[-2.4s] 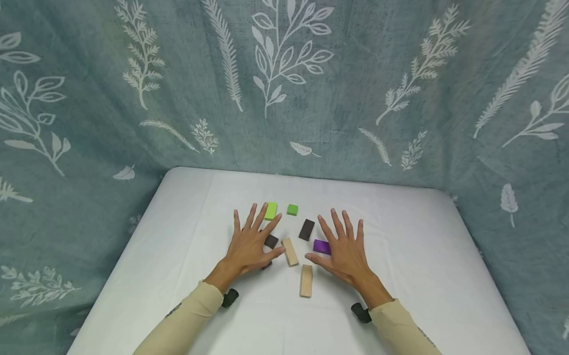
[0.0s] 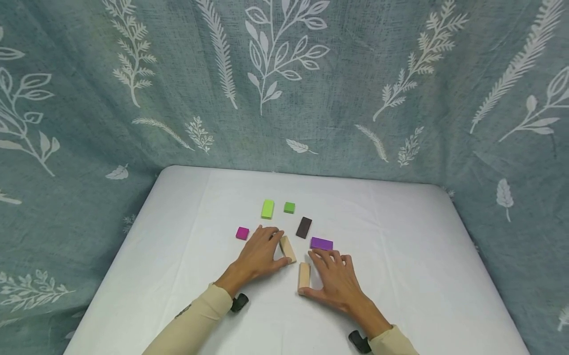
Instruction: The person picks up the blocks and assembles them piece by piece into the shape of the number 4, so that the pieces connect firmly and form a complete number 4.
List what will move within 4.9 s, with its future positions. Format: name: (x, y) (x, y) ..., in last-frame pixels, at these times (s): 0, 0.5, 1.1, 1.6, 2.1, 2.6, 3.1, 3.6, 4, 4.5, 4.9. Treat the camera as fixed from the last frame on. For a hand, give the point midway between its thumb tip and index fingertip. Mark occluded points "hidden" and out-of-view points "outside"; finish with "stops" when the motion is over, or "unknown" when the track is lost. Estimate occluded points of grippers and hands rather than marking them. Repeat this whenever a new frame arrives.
natural wood rectangular block: (304, 278) (304, 278) (304, 279) (302, 281) (296, 284) (289, 286) stops
right hand: (310, 267) (310, 271) (310, 273) (308, 276) (302, 280) (295, 281) stops

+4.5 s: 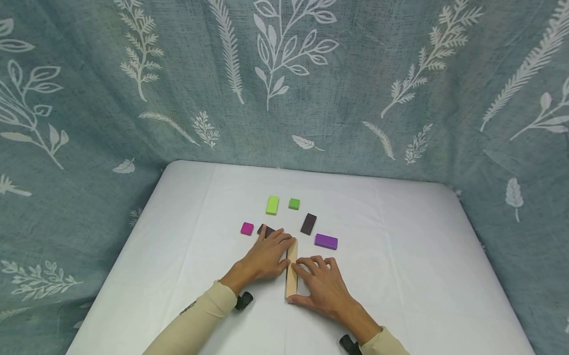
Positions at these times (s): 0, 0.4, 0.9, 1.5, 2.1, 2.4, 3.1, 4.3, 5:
right hand: (295, 278) (297, 276) (297, 277) (297, 278) (296, 278) (296, 278) (309, 262) (318, 244) (319, 233)

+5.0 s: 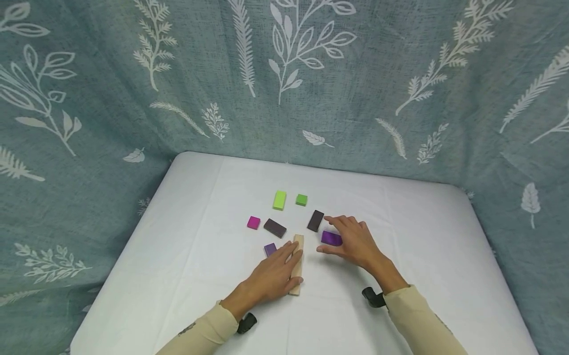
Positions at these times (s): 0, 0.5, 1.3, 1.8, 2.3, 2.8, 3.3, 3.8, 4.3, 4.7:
right hand: (327, 231) (326, 227) (317, 211) (314, 209) (312, 204) (311, 200) (309, 200) (309, 200) (309, 200) (308, 206)

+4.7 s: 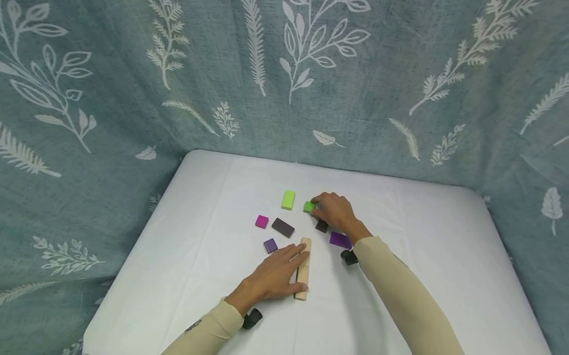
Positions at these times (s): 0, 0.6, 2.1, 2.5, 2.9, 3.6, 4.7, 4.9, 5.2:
small green square block: (309, 207) (310, 217) (307, 232) stops
right hand: (317, 207) (318, 217) (316, 231) (316, 228) (327, 228) (344, 233) (350, 239) stops

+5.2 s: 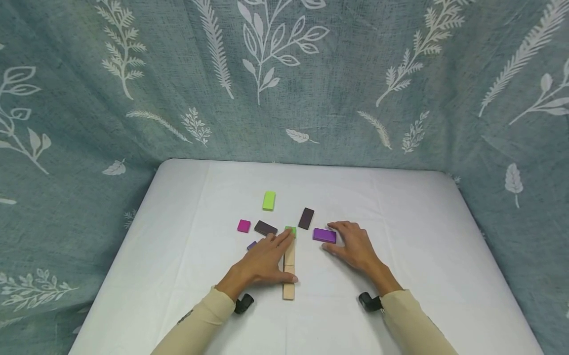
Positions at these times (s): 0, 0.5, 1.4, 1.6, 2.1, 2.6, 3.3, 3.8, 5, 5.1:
purple rectangular block: (325, 235) (324, 236) (318, 234) (316, 234) (310, 234) (307, 233) stops
right hand: (331, 233) (331, 235) (325, 232) (322, 232) (316, 231) (313, 231) (312, 230) (312, 231) (315, 227) (316, 224)

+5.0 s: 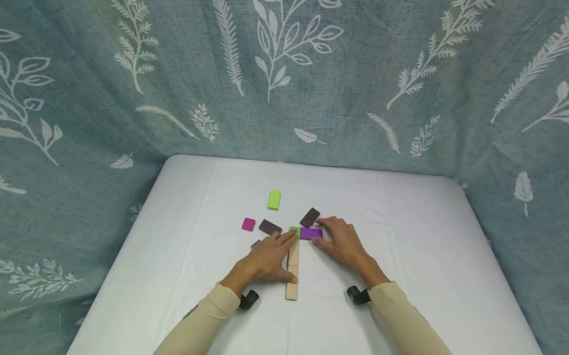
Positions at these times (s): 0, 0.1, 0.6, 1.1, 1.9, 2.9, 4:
dark brown rectangular block: (310, 217) (310, 217) (310, 217) (310, 217) (310, 216) (305, 211) (295, 217)
right hand: (320, 228) (321, 225) (323, 218) (321, 214) (316, 214) (311, 210) (301, 214)

